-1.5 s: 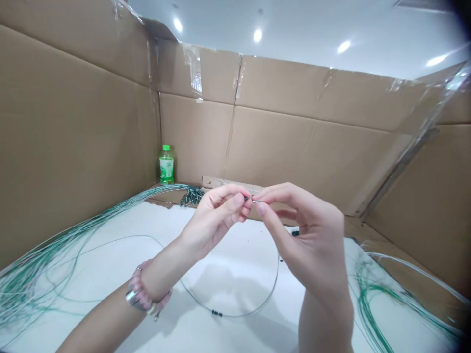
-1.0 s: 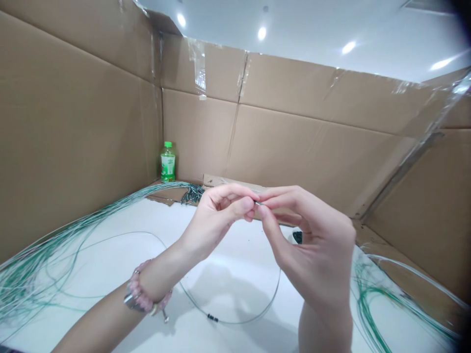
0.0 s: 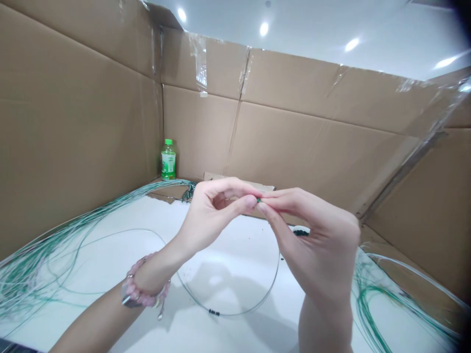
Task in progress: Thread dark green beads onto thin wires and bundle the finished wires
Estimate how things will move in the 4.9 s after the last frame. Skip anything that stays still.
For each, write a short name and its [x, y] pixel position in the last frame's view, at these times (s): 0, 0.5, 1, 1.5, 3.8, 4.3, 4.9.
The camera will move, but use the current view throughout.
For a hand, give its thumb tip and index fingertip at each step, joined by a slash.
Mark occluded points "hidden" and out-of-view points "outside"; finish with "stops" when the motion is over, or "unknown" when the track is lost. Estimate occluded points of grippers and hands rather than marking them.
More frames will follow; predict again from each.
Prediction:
green and white beaded wire pair: [234, 315] [231, 319] [227, 321] [227, 323] [305, 302] [324, 300] [277, 309]
dark green bead: [258, 200] [252, 190] [256, 193] [256, 193] hidden hidden hidden
left hand: [261, 197]/[266, 199] [254, 189]/[252, 194] [261, 193]/[256, 196] [261, 195]/[257, 196] unknown
right hand: [264, 205]/[259, 212] [270, 202]/[262, 201] [267, 200]/[260, 208] [269, 200]/[261, 211] [312, 199]/[317, 200] [330, 197]/[337, 202] [295, 194]/[297, 198]

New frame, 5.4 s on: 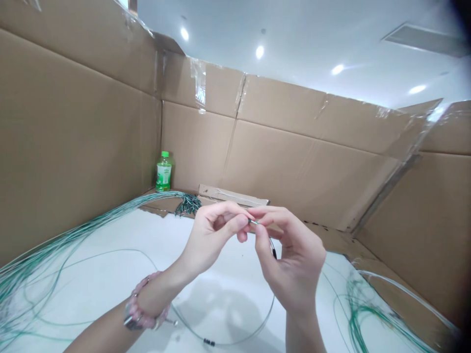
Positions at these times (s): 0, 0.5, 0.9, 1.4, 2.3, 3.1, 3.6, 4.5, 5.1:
green and white beaded wire pair: [231, 344] [226, 338] [228, 338] [228, 336] [226, 335] [223, 336] stops

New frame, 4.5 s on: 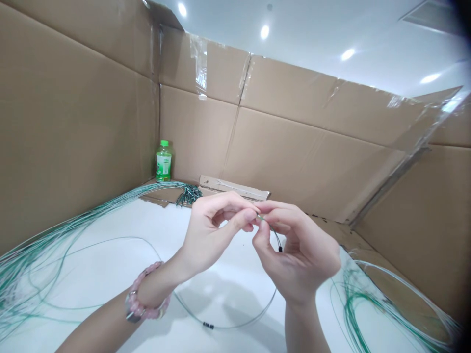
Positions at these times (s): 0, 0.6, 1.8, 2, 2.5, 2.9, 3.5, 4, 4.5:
dark green bead: [257, 216] [257, 214] [259, 217] [257, 214] [255, 208] stops
left hand: [257, 212]/[261, 220] [257, 210]/[259, 220] [258, 213]/[263, 220] [258, 211]/[262, 217] [256, 209]/[259, 213] [253, 207]/[254, 212] [253, 211]/[258, 213] stops
right hand: [259, 223]/[259, 225] [258, 219]/[257, 223] [261, 221]/[259, 224] [257, 220]/[256, 220] [258, 214]/[256, 213] [258, 216]/[257, 218] [264, 215]/[260, 220] [264, 216]/[259, 222] [263, 215]/[255, 221]

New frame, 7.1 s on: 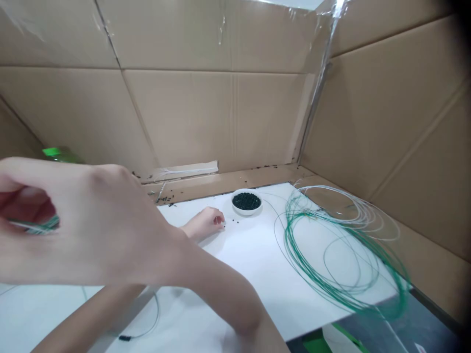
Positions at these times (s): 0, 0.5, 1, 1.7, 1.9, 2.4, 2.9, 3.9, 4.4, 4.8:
left hand: [226, 225]/[223, 224] [229, 225]/[228, 220] [130, 177]/[145, 183] unknown

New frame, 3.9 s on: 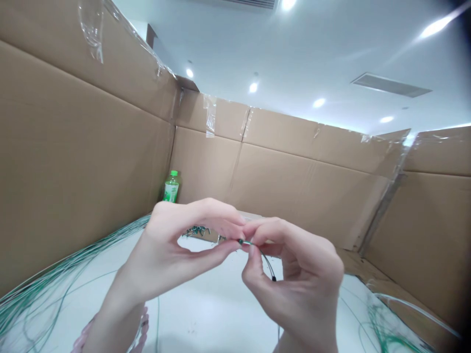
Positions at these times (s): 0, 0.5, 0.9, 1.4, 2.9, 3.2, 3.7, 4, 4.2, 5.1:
green and white beaded wire pair: [272, 273] [270, 271] [268, 268] [263, 316] [263, 317] [264, 317] [265, 318] [268, 320] [267, 321] [260, 307]
dark green bead: [241, 241] [239, 238] [238, 237] [239, 228] hidden hidden hidden hidden hidden [237, 223]
left hand: [232, 244]/[247, 229] [231, 241]/[245, 225] [231, 240]/[245, 226] [233, 232]/[241, 219] [231, 233]/[242, 238] [231, 235]/[252, 236] [229, 235]/[252, 234] [230, 236]/[247, 247] [231, 237]/[248, 246] [229, 222]/[233, 217]
right hand: [250, 253]/[252, 259] [249, 250]/[249, 256] [248, 248]/[246, 252] [246, 236]/[239, 237] [252, 237]/[252, 249] [254, 237]/[252, 249] [254, 238]/[248, 246] [254, 239]/[251, 250] [255, 238]/[251, 251] [246, 230]/[244, 230]

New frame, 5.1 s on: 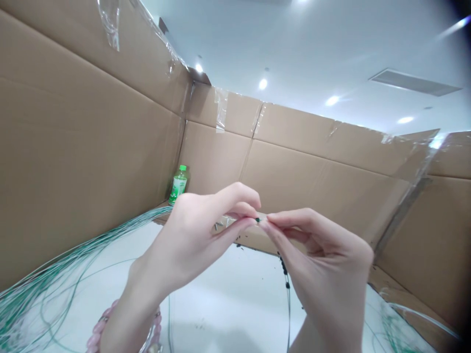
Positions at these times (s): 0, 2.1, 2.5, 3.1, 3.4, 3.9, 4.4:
green and white beaded wire pair: [288, 314] hidden outside outside outside outside outside
left hand: [248, 218]/[254, 213] [303, 300]/[297, 294] unknown

